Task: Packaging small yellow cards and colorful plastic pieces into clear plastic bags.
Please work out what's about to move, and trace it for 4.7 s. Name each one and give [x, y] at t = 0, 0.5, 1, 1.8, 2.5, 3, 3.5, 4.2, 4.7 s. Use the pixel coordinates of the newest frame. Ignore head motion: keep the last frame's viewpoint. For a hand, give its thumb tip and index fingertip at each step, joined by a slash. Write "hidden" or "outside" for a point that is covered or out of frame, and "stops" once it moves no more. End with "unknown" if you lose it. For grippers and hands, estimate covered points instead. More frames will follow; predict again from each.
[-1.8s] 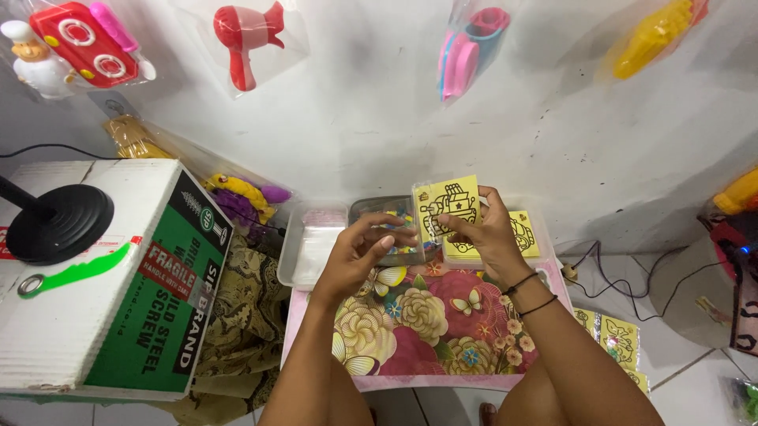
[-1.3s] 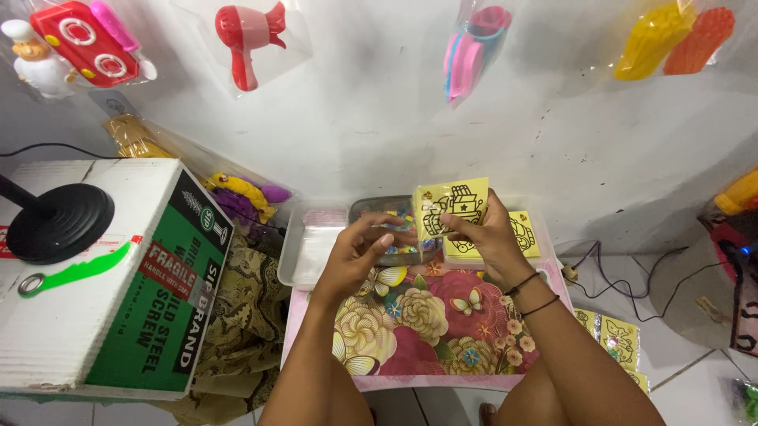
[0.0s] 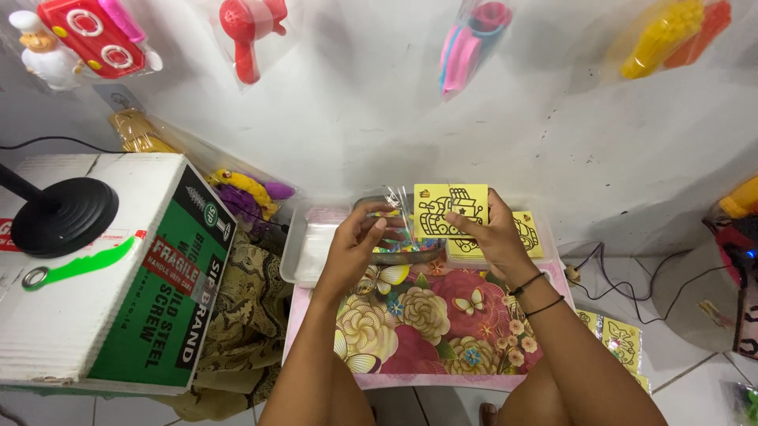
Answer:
yellow card with tank drawing: [451, 211] [441, 209] [422, 216] [403, 223] [379, 213] [370, 211] [373, 212] [378, 216] [381, 216]
clear plastic bag: [394, 213] [396, 214] [409, 216] [408, 220] [389, 209] [381, 208] [379, 208] [385, 211] [386, 213]
left hand: [381, 220]/[392, 207] [382, 221]/[390, 207] [387, 230]/[386, 211] [388, 234]/[387, 213] [364, 219]/[359, 194] [356, 220]/[355, 198] [358, 218]/[360, 198] [364, 218]/[366, 202] [367, 221]/[369, 203]
right hand: [453, 217]/[463, 197] [458, 214]/[467, 204] [460, 213]/[460, 203] [450, 223]/[442, 212] [463, 205]/[451, 206] [418, 264]/[412, 246] [415, 262]/[408, 258] [407, 266]/[403, 261] [402, 259]/[396, 256]

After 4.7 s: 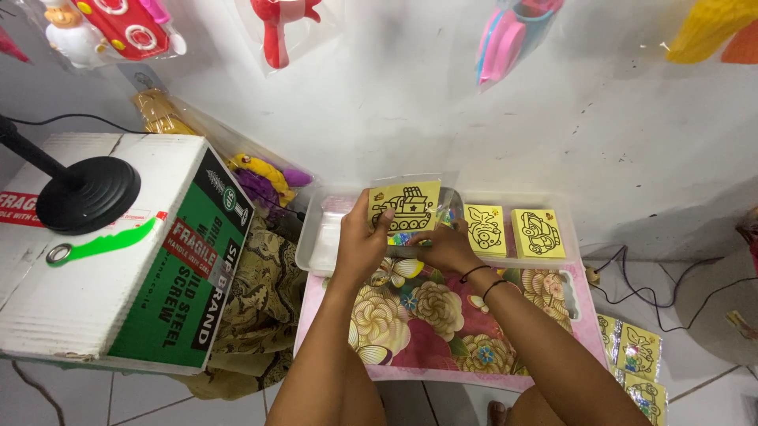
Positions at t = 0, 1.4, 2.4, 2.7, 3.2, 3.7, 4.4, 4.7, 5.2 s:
yellow card with tank drawing: [404, 207] [404, 207] [428, 229] [438, 244] [438, 247] [444, 249] stops
clear plastic bag: [410, 204] [415, 205] [438, 227] [447, 243] [448, 246] [453, 247] stops
bunch of small colorful plastic pieces: hidden [488, 198] [443, 212] [444, 227] [434, 230] [430, 232] stops
left hand: [390, 211]/[393, 192] [391, 209]/[389, 189] [411, 238]/[413, 223] [422, 248]/[425, 233] [420, 243]/[419, 252] [422, 246]/[420, 258] [420, 239]/[421, 240] [420, 243]/[421, 243] [422, 240]/[422, 249]
right hand: [420, 252]/[413, 248] [512, 192]/[509, 184] [473, 214]/[480, 198] [459, 224]/[461, 221] [453, 228]/[457, 231] [451, 236]/[459, 236] [453, 226]/[454, 234] [451, 234]/[456, 240] [449, 228]/[452, 236]

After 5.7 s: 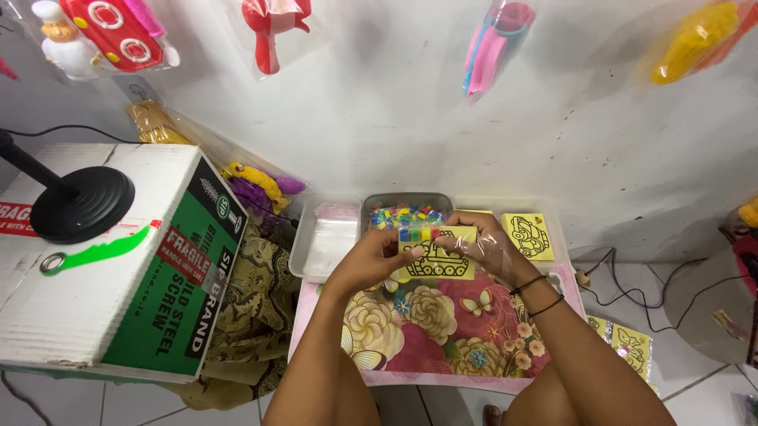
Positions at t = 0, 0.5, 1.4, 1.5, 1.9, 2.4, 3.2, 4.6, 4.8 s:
yellow card with tank drawing: [437, 252] [439, 253] [439, 247] [439, 248] [441, 249] [432, 242] [383, 206] [395, 221] [397, 220]
clear plastic bag: [447, 251] [448, 252] [449, 247] [449, 248] [450, 248] [442, 242] [390, 202] [403, 218] [404, 217]
bunch of small colorful plastic pieces: [420, 234] [427, 235] [425, 229] [425, 229] [425, 227] [413, 222] [362, 191] [381, 203] [382, 201]
left hand: [417, 254]/[409, 263] [410, 234]/[400, 264] [411, 243]/[415, 254] [411, 243]/[414, 256] [412, 247]/[418, 242] [406, 232]/[403, 255] [361, 199]/[365, 224] [381, 209]/[373, 242] [381, 210]/[373, 243]
right hand: [438, 242]/[441, 243] [437, 242]/[442, 238] [437, 237]/[442, 236] [437, 233]/[441, 237] [436, 233]/[443, 238] [447, 238]/[451, 245] [440, 229]/[439, 235] [389, 292]/[381, 288] [389, 284]/[381, 284]

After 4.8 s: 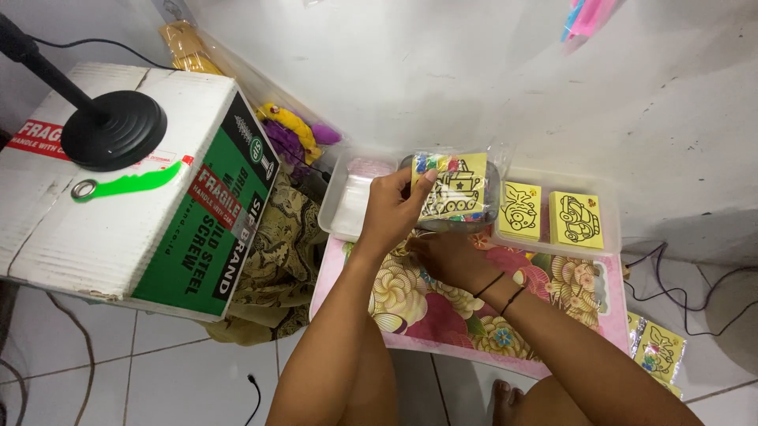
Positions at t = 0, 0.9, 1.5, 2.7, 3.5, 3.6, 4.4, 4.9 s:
right hand: [421, 252]/[412, 251] [460, 245]/[460, 242] [453, 263]/[452, 255] [461, 265]/[459, 257] [461, 265]/[457, 256] [463, 263]/[459, 255] [468, 261]/[464, 261] [461, 271]/[463, 265]

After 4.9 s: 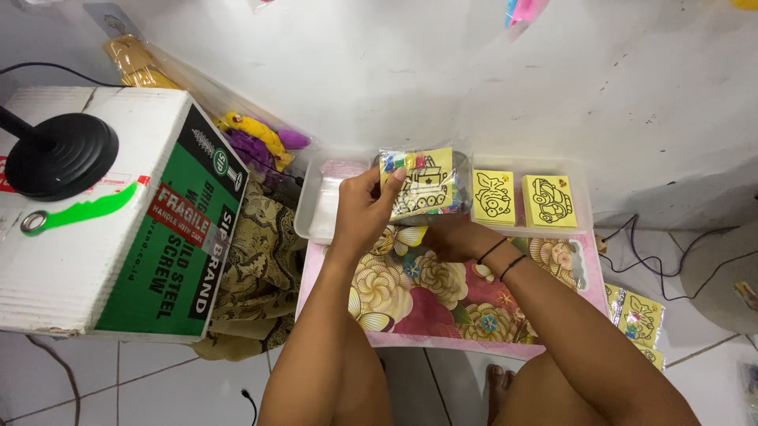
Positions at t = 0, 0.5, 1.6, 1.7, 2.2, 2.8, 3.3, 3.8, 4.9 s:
yellow card with tank drawing: [417, 182] [416, 181] [416, 182] [417, 181] [413, 179] [416, 181] [434, 188] [437, 191] [418, 185]
clear plastic bag: [425, 180] [424, 179] [425, 177] [426, 176] [422, 175] [424, 177] [443, 187] [447, 190] [426, 183]
bunch of small colorful plastic pieces: [405, 163] [404, 162] [401, 160] [401, 159] [394, 156] [398, 158] [416, 166] [421, 177] [401, 172]
left hand: [404, 170]/[394, 207] [405, 168]/[393, 205] [397, 164]/[390, 203] [398, 164]/[390, 202] [386, 166]/[393, 183] [387, 167]/[398, 179] [405, 175]/[414, 184] [438, 205]/[431, 194] [414, 199]/[411, 181]
right hand: [441, 260]/[442, 255] [437, 259]/[441, 251] [503, 174]/[496, 169] [506, 171]/[496, 166] [513, 171]/[514, 161] [515, 159]/[512, 151] [479, 193]/[477, 185] [470, 204]/[468, 194] [502, 176]/[509, 176]

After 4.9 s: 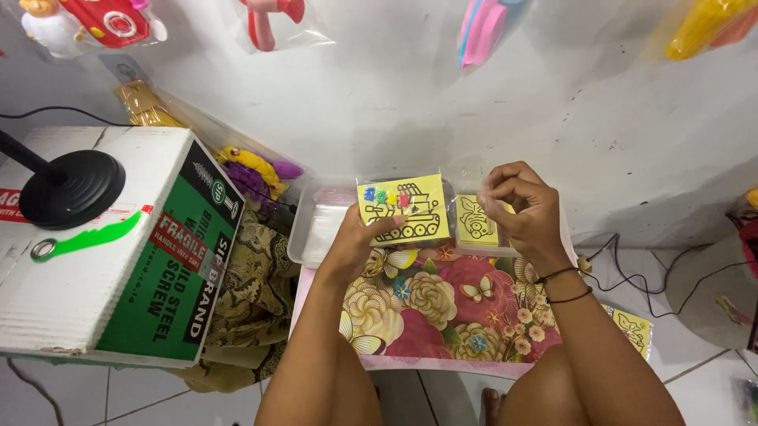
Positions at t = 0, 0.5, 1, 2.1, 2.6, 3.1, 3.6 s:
yellow card with tank drawing: [403, 209] [403, 209] [405, 213] [417, 217] [407, 213] [401, 208] [425, 208]
clear plastic bag: [410, 207] [410, 207] [412, 210] [423, 214] [409, 210] [403, 205] [428, 206]
bunch of small colorful plastic pieces: [386, 198] [388, 198] [389, 199] [401, 208] [391, 206] [385, 203] [405, 210]
left hand: [399, 222]/[397, 206] [400, 223]/[397, 204] [404, 223]/[399, 210] [413, 226]/[411, 213] [404, 221]/[403, 208] [399, 216]/[394, 208] [410, 217]/[413, 224]
right hand: [480, 199]/[486, 199] [474, 201]/[473, 189] [457, 218]/[452, 206] [469, 209]/[440, 225] [499, 186]/[460, 202] [498, 182]/[492, 178] [449, 213]/[460, 163]

